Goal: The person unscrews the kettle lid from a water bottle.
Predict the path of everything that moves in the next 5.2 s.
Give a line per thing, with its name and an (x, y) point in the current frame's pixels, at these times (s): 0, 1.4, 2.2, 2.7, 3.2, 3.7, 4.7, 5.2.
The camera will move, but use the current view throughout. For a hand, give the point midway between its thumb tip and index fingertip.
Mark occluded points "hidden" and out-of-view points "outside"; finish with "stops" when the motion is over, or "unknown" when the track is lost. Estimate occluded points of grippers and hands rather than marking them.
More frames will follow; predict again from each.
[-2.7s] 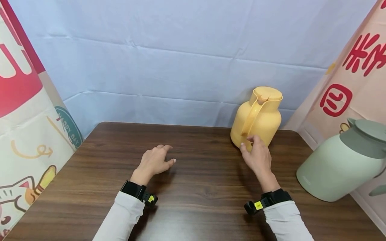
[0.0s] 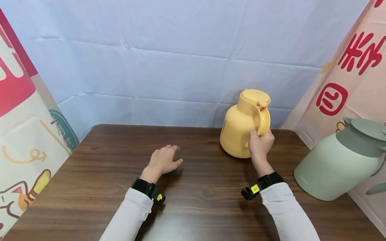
yellow thermos kettle: (243, 127) (221, 144) (206, 154) (197, 156) stops
yellow and white kettle lid: (255, 98) (229, 111) (211, 120) (201, 122) stops
left hand: (186, 155) (173, 165) (156, 171) (143, 174) (143, 173) (152, 164) (176, 133) (193, 125)
right hand: (259, 131) (248, 152) (238, 159) (230, 160) (228, 160) (230, 160) stops

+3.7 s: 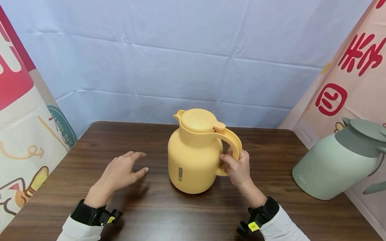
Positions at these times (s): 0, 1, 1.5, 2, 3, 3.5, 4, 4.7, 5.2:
left hand: (151, 162) (176, 132) (194, 124) (209, 120) (220, 121) (221, 121) (221, 122) (220, 122) (217, 118)

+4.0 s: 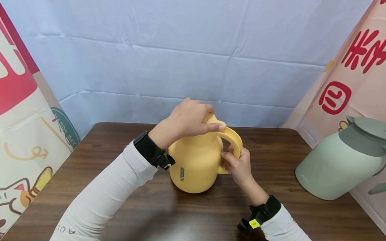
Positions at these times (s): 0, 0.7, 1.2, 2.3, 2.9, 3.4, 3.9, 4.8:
left hand: (222, 122) (220, 121) (217, 118) (202, 111) (192, 107) (188, 115) (191, 132) (210, 138)

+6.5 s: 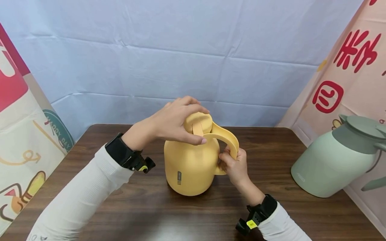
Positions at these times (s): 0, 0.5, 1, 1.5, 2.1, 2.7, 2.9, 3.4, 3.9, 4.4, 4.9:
left hand: (212, 128) (216, 125) (216, 124) (215, 122) (215, 122) (205, 127) (205, 124) (208, 122) (210, 123) (211, 118) (212, 111)

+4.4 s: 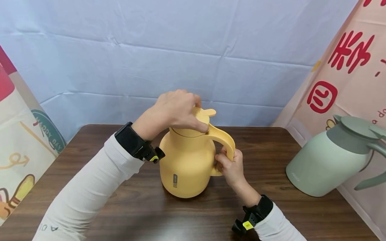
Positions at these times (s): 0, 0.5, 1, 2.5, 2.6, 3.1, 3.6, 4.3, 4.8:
yellow and white kettle lid: (191, 119) (191, 116) (183, 111) (131, 144) (130, 147) (129, 164) (132, 170) (132, 175) (131, 176)
left hand: (207, 119) (208, 111) (200, 104) (144, 136) (144, 139) (143, 157) (149, 162) (146, 170) (143, 173)

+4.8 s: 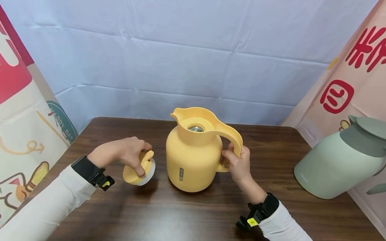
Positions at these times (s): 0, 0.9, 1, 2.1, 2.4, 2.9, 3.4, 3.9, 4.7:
yellow thermos kettle: (194, 153) (194, 154) (194, 154) (194, 154) (195, 152) (195, 151) (192, 140) (191, 130) (189, 118)
yellow and white kettle lid: (139, 169) (149, 169) (150, 169) (145, 178) (147, 178) (147, 176) (152, 161) (154, 150) (157, 139)
left hand: (151, 166) (150, 171) (149, 171) (146, 181) (148, 181) (149, 179) (153, 163) (156, 152) (158, 140)
right hand: (230, 154) (231, 154) (231, 154) (231, 154) (228, 157) (225, 157) (218, 146) (213, 135) (207, 120)

